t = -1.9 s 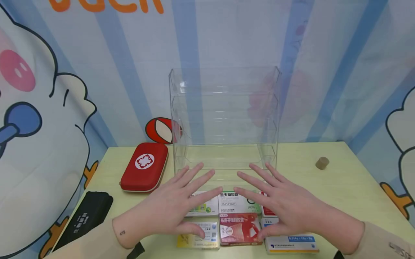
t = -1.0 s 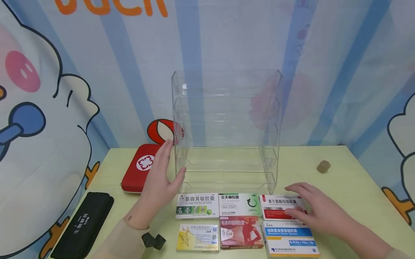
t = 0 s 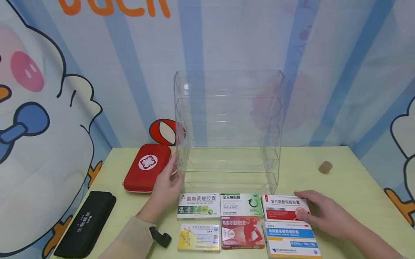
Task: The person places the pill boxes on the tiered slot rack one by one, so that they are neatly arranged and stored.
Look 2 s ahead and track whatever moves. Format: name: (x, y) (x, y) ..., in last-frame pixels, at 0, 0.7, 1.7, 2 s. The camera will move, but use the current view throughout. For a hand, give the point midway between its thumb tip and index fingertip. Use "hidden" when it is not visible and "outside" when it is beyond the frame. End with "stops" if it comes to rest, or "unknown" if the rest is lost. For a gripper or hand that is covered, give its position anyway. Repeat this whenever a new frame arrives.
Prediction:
white and red pill box: (285, 207) (289, 204) (240, 130) (223, 106)
right hand: (287, 199) (295, 190) (256, 128) (241, 106)

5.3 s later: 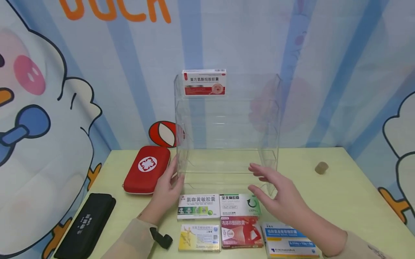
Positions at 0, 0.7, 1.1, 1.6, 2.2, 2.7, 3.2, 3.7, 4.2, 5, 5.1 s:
white and blue pill box with orange stripe: (289, 241) (289, 241) (291, 240) (292, 239) (297, 234) (294, 215) (286, 190) (269, 158) (261, 122) (258, 67) (258, 64)
right hand: (245, 172) (282, 218) (289, 227) (291, 226) (300, 215) (301, 201) (295, 182) (282, 153) (273, 118) (271, 67) (271, 66)

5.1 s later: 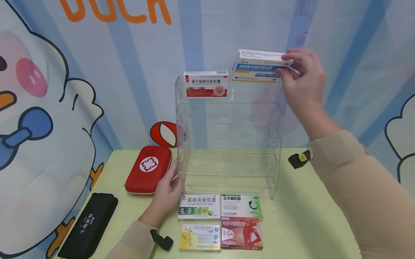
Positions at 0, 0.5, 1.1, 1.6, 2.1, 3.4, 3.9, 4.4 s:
white and blue pill box with orange stripe: (261, 66) (259, 74) (256, 84) stops
right hand: (273, 69) (269, 75) (265, 83) (265, 82) (275, 105) (254, 176) (250, 191) (247, 197)

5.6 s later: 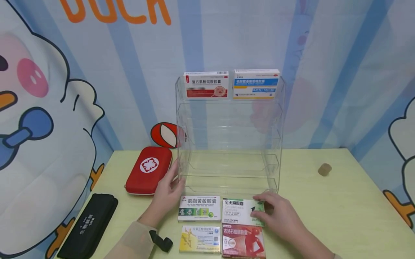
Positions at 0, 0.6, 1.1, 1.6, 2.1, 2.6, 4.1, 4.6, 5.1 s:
white pill box with green circular arrow: (243, 212) (244, 203) (242, 185) (237, 143) (225, 115) (215, 108) (208, 115) stops
right hand: (248, 200) (251, 193) (251, 179) (248, 144) (238, 118) (226, 109) (222, 115) (227, 130) (230, 153)

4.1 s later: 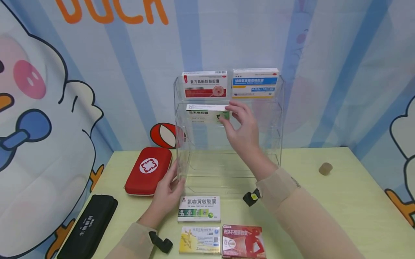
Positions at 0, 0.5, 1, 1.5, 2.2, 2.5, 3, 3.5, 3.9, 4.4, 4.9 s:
red pill box with body illustration: (244, 242) (244, 242) (244, 242) (244, 242) (244, 242) (244, 242) (243, 241) (244, 236) (243, 227) (247, 215) (252, 206)
right hand: (221, 115) (226, 129) (230, 153) (232, 177) (240, 204) (242, 214) (240, 223) (240, 225) (241, 217) (247, 204) (253, 199)

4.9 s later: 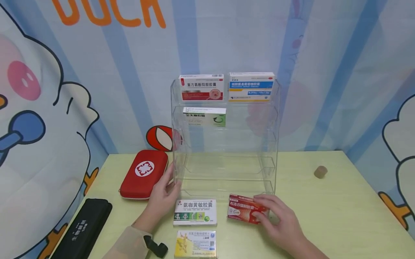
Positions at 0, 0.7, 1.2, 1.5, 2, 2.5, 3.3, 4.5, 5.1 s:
red pill box with body illustration: (248, 209) (253, 186) (260, 160) (266, 145) (273, 115) (260, 103) (254, 110) (247, 116) (248, 117)
right hand: (249, 202) (256, 181) (265, 158) (272, 144) (281, 119) (269, 104) (262, 109) (254, 113) (251, 121)

